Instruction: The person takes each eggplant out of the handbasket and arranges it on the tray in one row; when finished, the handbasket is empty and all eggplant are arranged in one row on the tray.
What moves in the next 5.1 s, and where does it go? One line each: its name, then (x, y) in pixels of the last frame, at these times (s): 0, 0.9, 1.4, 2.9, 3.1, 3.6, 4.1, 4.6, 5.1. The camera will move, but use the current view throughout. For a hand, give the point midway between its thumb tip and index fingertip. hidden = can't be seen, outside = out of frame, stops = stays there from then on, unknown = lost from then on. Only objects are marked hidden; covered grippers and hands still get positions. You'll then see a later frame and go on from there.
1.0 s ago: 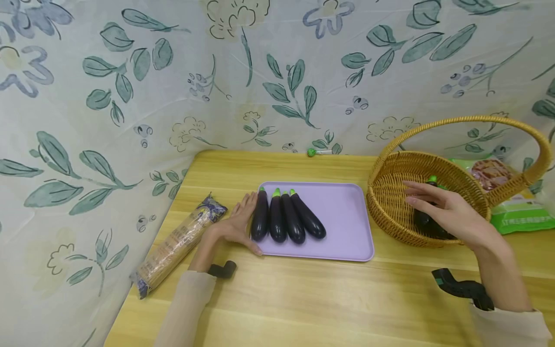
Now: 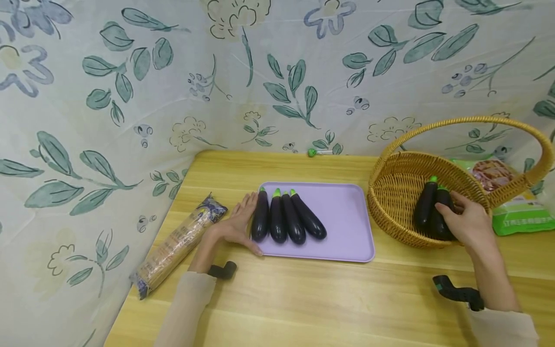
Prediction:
dark purple eggplant with green stem: (442, 214) (436, 204) (417, 217) (325, 220) stops
right hand: (455, 195) (442, 190) (425, 201) (327, 209) (327, 209) (328, 208) (337, 207) (400, 184) (427, 181)

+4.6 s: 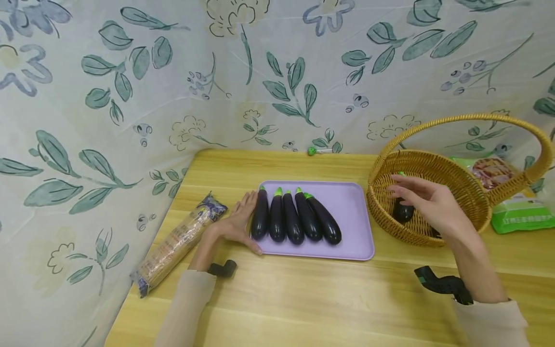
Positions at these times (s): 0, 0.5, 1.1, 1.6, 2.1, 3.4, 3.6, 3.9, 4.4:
dark purple eggplant with green stem: (403, 205) (403, 205) (404, 200) (403, 200) (401, 196) (393, 217) (377, 215) (356, 211) (340, 217)
right hand: (399, 184) (427, 180) (418, 187) (414, 188) (412, 188) (407, 209) (388, 207) (362, 205) (343, 210)

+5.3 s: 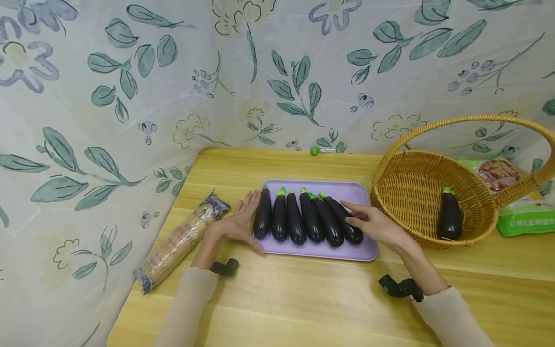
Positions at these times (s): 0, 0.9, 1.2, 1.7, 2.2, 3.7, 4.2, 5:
dark purple eggplant with green stem: (450, 215) (450, 215) (451, 214) (450, 213) (449, 213) (428, 222) (373, 223) (353, 213)
right hand: (348, 211) (424, 180) (455, 185) (459, 193) (456, 196) (424, 205) (369, 209) (359, 207)

